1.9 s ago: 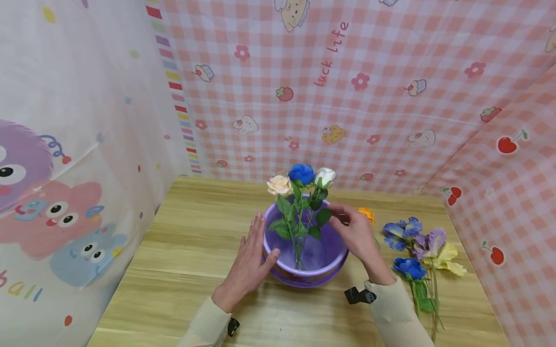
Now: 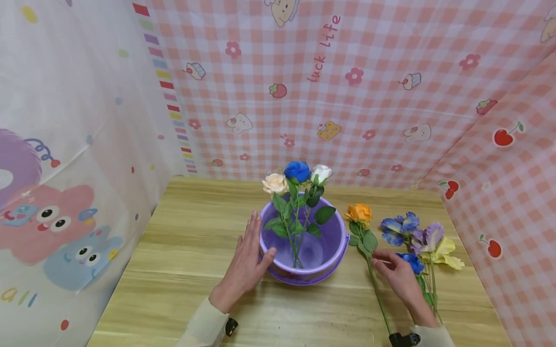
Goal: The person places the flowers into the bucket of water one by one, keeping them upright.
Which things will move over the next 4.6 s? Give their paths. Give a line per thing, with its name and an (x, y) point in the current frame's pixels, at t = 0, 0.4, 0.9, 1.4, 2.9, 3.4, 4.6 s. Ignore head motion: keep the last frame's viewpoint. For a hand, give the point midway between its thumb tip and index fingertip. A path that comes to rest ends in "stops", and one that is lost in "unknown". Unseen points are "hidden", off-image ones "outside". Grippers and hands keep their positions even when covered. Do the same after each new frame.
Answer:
orange rose: (367, 250) (367, 250) (367, 250) (368, 251) (368, 249) (373, 241) (377, 226)
right hand: (367, 252) (369, 262) (369, 266) (368, 267) (366, 260) (368, 254) (369, 238)

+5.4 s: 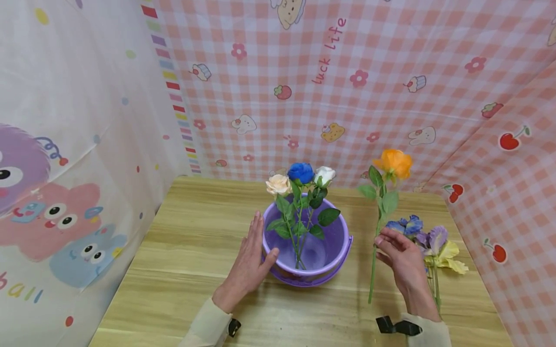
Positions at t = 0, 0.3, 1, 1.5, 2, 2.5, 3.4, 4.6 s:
orange rose: (381, 215) (383, 208) (381, 188) (372, 174) (354, 166) (333, 173) (307, 191) (301, 203)
right hand: (371, 230) (371, 226) (367, 212) (357, 201) (341, 193) (324, 197) (306, 216) (301, 224)

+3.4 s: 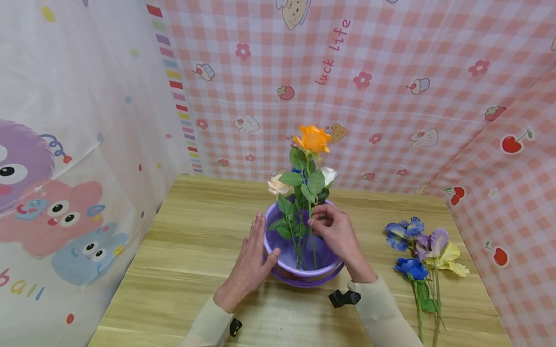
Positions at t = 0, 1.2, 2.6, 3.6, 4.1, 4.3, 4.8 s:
orange rose: (309, 192) (302, 204) stops
right hand: (308, 216) (303, 224) (344, 225) (411, 243) (434, 257) (437, 263) (439, 275)

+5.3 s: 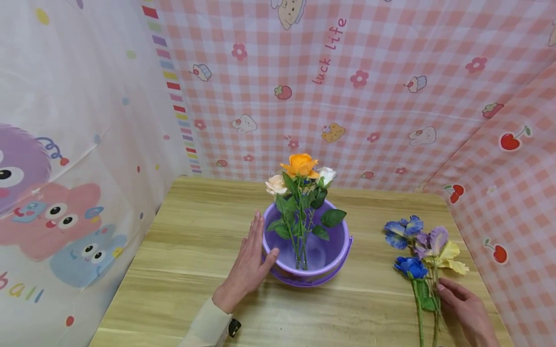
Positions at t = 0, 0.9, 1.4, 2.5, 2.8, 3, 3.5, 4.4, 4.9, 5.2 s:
yellow iris: (448, 259) (446, 257) (452, 249) (464, 223) (463, 215) (461, 209) (451, 195) (430, 163) (413, 155) (391, 158)
right hand: (426, 274) (424, 272) (438, 270) (444, 251) (441, 243) (437, 238) (424, 224) (404, 197) (385, 189) (367, 192)

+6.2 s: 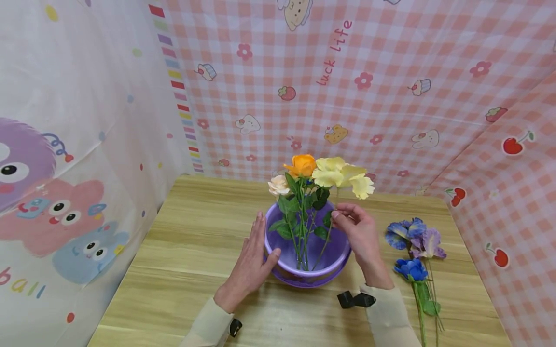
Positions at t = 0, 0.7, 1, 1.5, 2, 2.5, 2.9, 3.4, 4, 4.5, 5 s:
yellow iris: (341, 178) (333, 182) (336, 198) (342, 201) stops
light purple iris: (428, 247) (428, 247) (428, 247) (428, 247) (428, 247) (428, 247) (428, 247) (428, 247) (428, 247) (437, 247) (445, 242)
right hand: (330, 209) (325, 211) (330, 214) (359, 221) (403, 231) (429, 242) (433, 251) (427, 257) (422, 269) (418, 274) (429, 267)

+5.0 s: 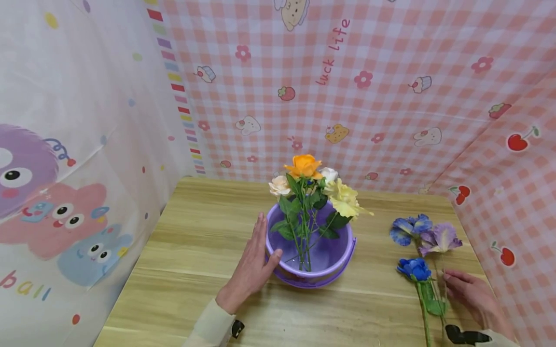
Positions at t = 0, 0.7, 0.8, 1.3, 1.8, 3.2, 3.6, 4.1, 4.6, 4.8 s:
light purple iris: (440, 242) (471, 222) (473, 220) (492, 208) (494, 194) (427, 163) (379, 166) (348, 172) (330, 172) (325, 177)
right hand: (433, 266) (453, 250) (456, 247) (466, 235) (462, 223) (396, 201) (360, 202) (336, 206) (325, 207) (323, 209)

